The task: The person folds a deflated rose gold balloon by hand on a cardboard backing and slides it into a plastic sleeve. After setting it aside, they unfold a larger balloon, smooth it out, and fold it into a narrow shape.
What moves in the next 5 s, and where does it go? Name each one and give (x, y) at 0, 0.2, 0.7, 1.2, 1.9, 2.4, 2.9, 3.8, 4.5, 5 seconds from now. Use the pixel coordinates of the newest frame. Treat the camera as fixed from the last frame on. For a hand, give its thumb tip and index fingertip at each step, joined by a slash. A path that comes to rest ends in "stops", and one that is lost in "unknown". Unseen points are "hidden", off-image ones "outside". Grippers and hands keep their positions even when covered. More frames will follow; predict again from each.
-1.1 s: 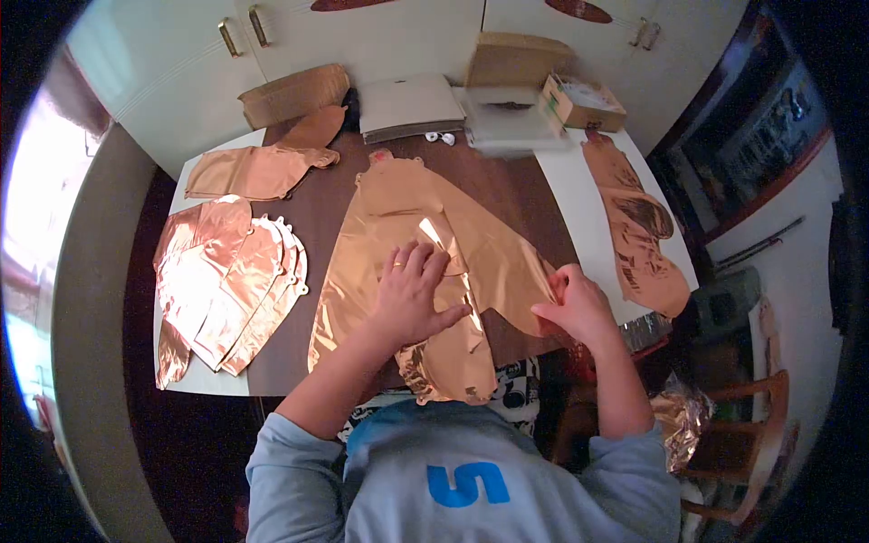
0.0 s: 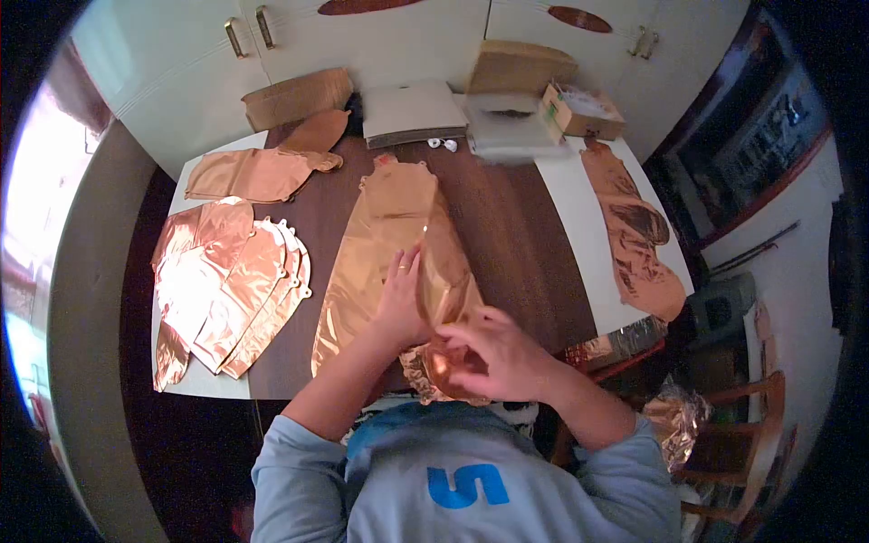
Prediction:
large rose gold foil balloon: (421, 265) (416, 271) (416, 271) (417, 277) (412, 277) (400, 284) (417, 283) (440, 276) stops
left hand: (450, 302)/(432, 253) (443, 297)/(441, 254) (440, 296)/(437, 255) (437, 250)/(446, 221) (440, 207)/(434, 178) (332, 407)/(344, 421) (395, 383)/(390, 370) (440, 316)/(415, 260) (439, 316)/(412, 260) (433, 306)/(407, 253)
right hand: (454, 364)/(443, 339) (485, 291)/(479, 267) (461, 297)/(458, 257) (458, 302)/(454, 257) (463, 322)/(455, 273) (465, 321)/(455, 276) (471, 321)/(459, 282) (469, 251)/(461, 241) (397, 194)/(382, 180) (412, 187)/(400, 168)

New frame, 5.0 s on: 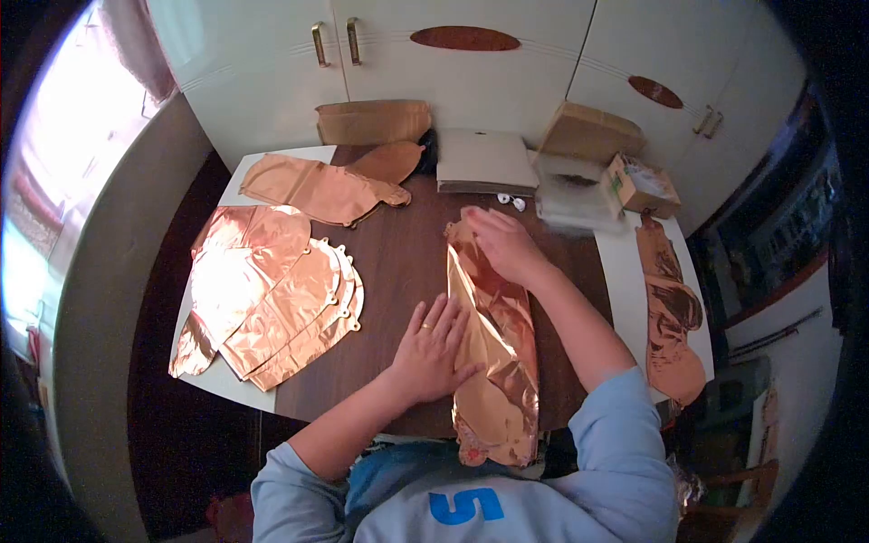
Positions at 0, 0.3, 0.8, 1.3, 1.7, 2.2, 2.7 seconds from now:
left hand: (479, 364)/(464, 308) (456, 310)/(451, 269) (456, 275)/(449, 239) (458, 297)/(458, 266) (460, 313)/(462, 280) (464, 304)/(464, 272) (485, 333)/(474, 281)
right hand: (478, 242)/(470, 219) (471, 369)/(464, 334) (463, 405)/(457, 368) (451, 396)/(450, 356) (453, 432)/(453, 391) (446, 436)/(451, 392) (520, 367)/(525, 329)

